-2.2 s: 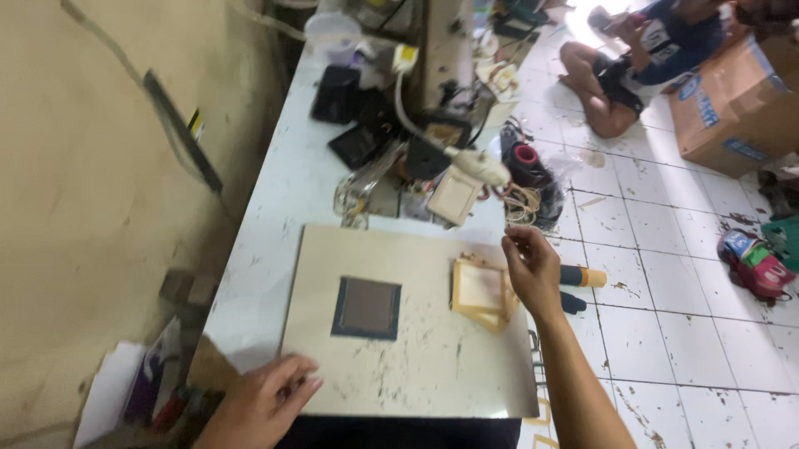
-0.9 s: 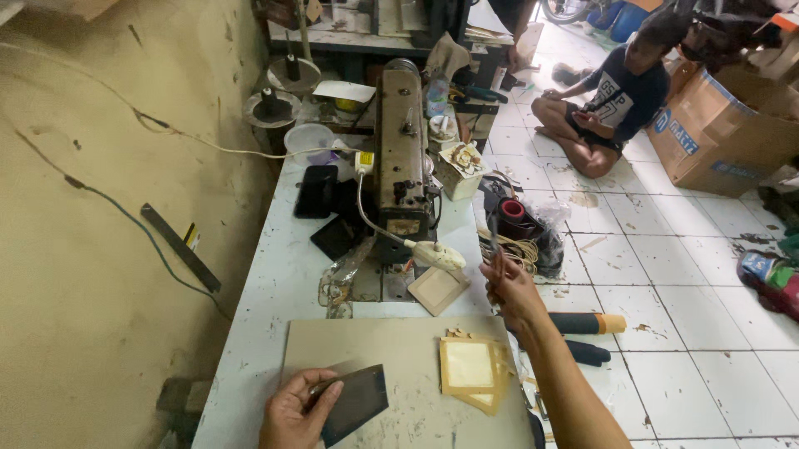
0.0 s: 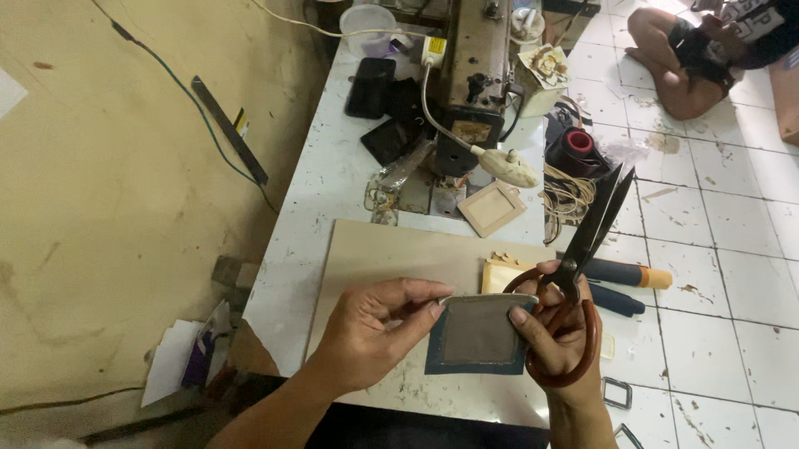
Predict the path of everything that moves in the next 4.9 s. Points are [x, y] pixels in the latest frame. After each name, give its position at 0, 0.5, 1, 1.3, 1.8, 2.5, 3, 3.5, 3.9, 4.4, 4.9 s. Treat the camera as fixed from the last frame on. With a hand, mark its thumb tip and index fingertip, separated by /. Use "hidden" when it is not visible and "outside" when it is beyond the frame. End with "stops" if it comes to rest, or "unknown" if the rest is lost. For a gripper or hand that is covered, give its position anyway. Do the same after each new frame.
large scissors with red-brown handles: [569, 274] [543, 352] [471, 374] [470, 369] [464, 367] [516, 348] [509, 263] [493, 377] [491, 379] [487, 381] [518, 352]
dark leather rectangle: [479, 334] [477, 302] [497, 307] [498, 308] [485, 289] [440, 305] [441, 359] [434, 364] [431, 363] [427, 360] [442, 341]
left hand: [439, 309]/[452, 294] [440, 282]/[448, 269] [450, 282]/[457, 274] [449, 286]/[458, 279] [441, 278]/[452, 272] [427, 273]/[435, 259] [452, 336]/[448, 318] [445, 332]/[446, 312] [441, 332]/[441, 312] [437, 332]/[438, 313] [435, 322]/[435, 316]
right hand: [518, 313]/[542, 268] [572, 391]/[508, 357] [495, 396]/[450, 397] [505, 388]/[446, 390] [494, 392]/[435, 383] [505, 379]/[484, 361] [475, 302]/[484, 273] [472, 384]/[470, 365] [470, 390]/[469, 384] [467, 391]/[468, 386] [478, 373]/[491, 347]

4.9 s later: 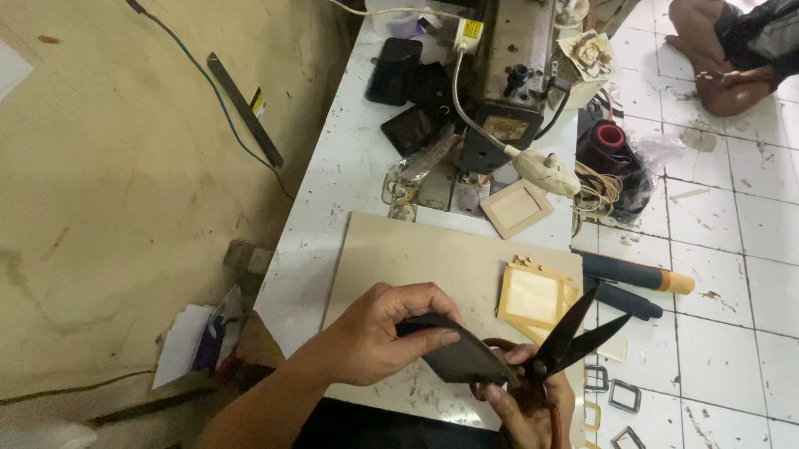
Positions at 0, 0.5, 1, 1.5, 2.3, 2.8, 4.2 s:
large scissors with red-brown handles: [539, 368] [551, 330] [564, 373] [566, 365] [572, 362] [572, 357] [495, 379]
dark leather rectangle: [459, 353] [485, 367] [501, 352] [512, 346] [519, 343] [521, 335] [436, 356]
left hand: [455, 336]/[456, 330] [452, 381]/[454, 348] [476, 316]/[474, 316] [480, 317]/[481, 319] [488, 322]/[490, 318] [490, 321]/[493, 316] [460, 319]/[479, 298]
right hand: [496, 388]/[510, 359] [507, 356]/[517, 333] [540, 396]/[573, 352] [545, 381]/[576, 345] [580, 377]/[586, 341] [580, 379]/[583, 344] [466, 393]/[472, 389]

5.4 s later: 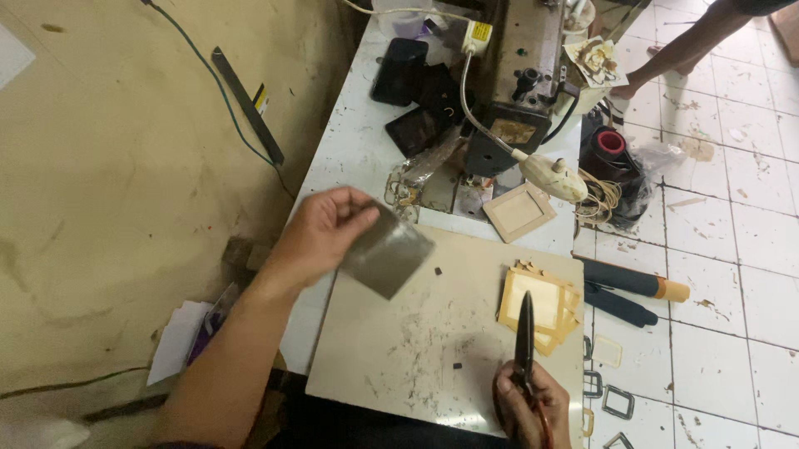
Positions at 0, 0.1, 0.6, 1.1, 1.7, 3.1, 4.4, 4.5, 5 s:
large scissors with red-brown handles: [523, 372] [531, 373] [549, 381] [553, 385] [533, 389] [503, 391] [564, 311] [563, 333] [518, 396]
dark leather rectangle: [386, 252] [374, 215] [349, 181] [360, 185] stops
tan leather rectangle with cream lining: [532, 302] [532, 302] [532, 302] [532, 302] [526, 315] [541, 320] [468, 366] [468, 373] [472, 378]
left hand: [378, 216]/[383, 216] [357, 180]/[358, 179] [329, 155]/[327, 151] [492, 279]/[491, 255] [497, 298]/[512, 284] [498, 305]/[506, 299] [496, 351]/[497, 338] [496, 343]/[499, 329] [497, 349]/[501, 328]
right hand: [497, 378]/[494, 387] [508, 378]/[505, 391] [530, 383]/[521, 384] [535, 389]/[527, 381] [540, 413]/[504, 388] [527, 422]/[467, 402] [525, 335]/[530, 309] [527, 347]/[526, 328] [494, 409]/[495, 387]

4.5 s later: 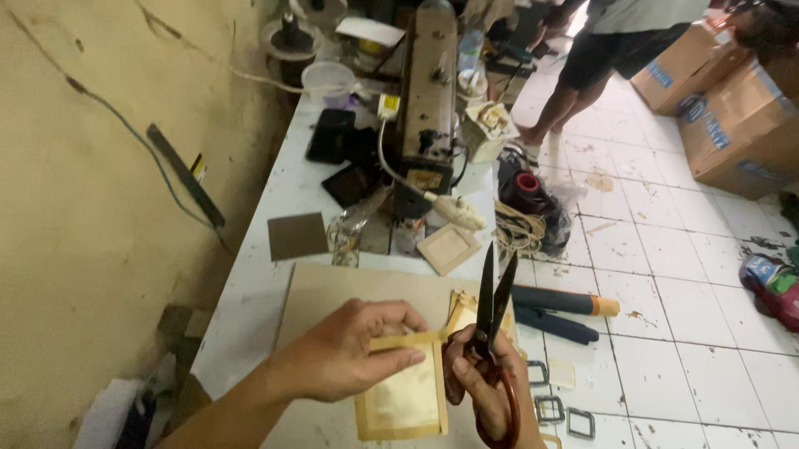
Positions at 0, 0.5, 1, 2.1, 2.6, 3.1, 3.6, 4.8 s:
large scissors with red-brown handles: [482, 342] [456, 410] [455, 412] [491, 379] [497, 395] [499, 386] [497, 381] [503, 361]
tan leather rectangle with cream lining: [401, 388] [403, 391] [404, 390] [424, 375] [427, 378] [429, 376] [431, 376] [434, 352]
right hand: [452, 358]/[453, 343] [435, 426]/[436, 407] [432, 421]/[430, 410] [463, 400]/[479, 369] [506, 406]/[502, 372] [509, 400]/[502, 362] [505, 392]/[500, 360] [446, 369]/[470, 341]

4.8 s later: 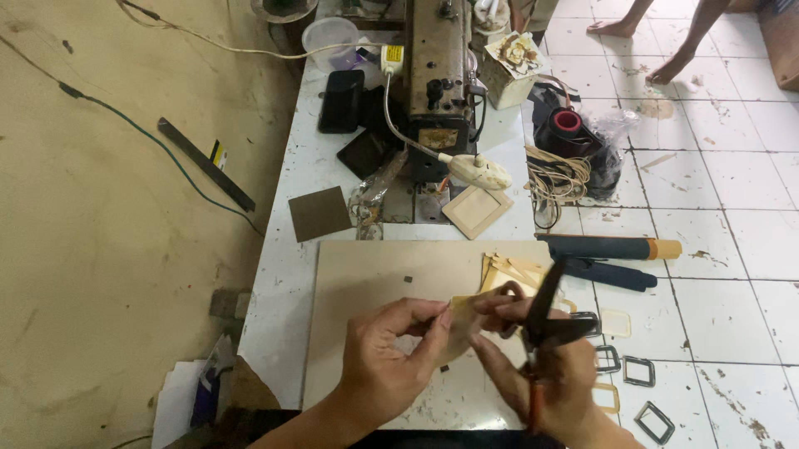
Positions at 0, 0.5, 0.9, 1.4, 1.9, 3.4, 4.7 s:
large scissors with red-brown handles: [537, 332] [515, 320] [482, 370] [480, 375] [477, 375] [526, 353] [565, 356]
tan leather rectangle with cream lining: [461, 327] [431, 365] [422, 367] [420, 365] [415, 363] [340, 257] [322, 216]
tan leather rectangle with cream lining: [514, 287] [514, 287] [514, 287] [514, 287] [514, 287] [514, 287] [512, 304]
left hand: [449, 320]/[450, 314] [437, 327]/[443, 316] [425, 327]/[445, 295] [423, 328]/[446, 306] [418, 326]/[441, 305] [315, 232]/[316, 228] [499, 302]/[503, 281]
right hand: [475, 343]/[499, 312] [467, 321]/[486, 310] [458, 393]/[467, 392] [459, 387]/[463, 384] [454, 386]/[462, 382] [504, 365]/[503, 371] [547, 357]/[541, 357]

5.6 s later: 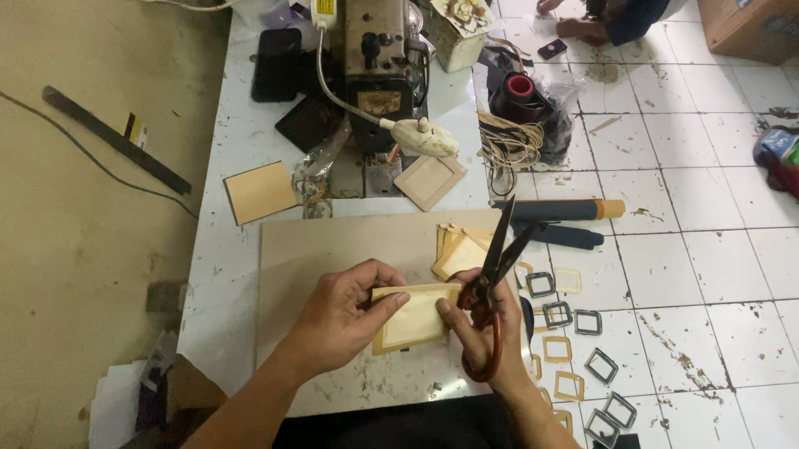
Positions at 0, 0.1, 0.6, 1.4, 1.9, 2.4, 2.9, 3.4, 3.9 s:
large scissors with red-brown handles: [484, 287] [484, 285] [533, 281] [428, 370] [424, 364] [428, 356] [457, 272] [447, 362] [443, 359]
tan leather rectangle with cream lining: [415, 318] [412, 310] [393, 283] [416, 280] [412, 278] [395, 275] [382, 325] [332, 349] [333, 353]
left hand: [402, 296]/[401, 295] [391, 295]/[395, 286] [378, 277]/[385, 264] [387, 281]/[393, 272] [386, 283]/[395, 274] [381, 272]/[384, 257] [398, 321]/[401, 287] [377, 317]/[380, 304] [378, 322]/[379, 309]
right hand: [444, 303]/[460, 283] [446, 298]/[460, 280] [499, 289]/[497, 287] [455, 383]/[406, 390] [447, 377]/[400, 386] [448, 369]/[408, 381] [417, 301]/[429, 280] [420, 377]/[427, 362] [421, 376]/[422, 365]

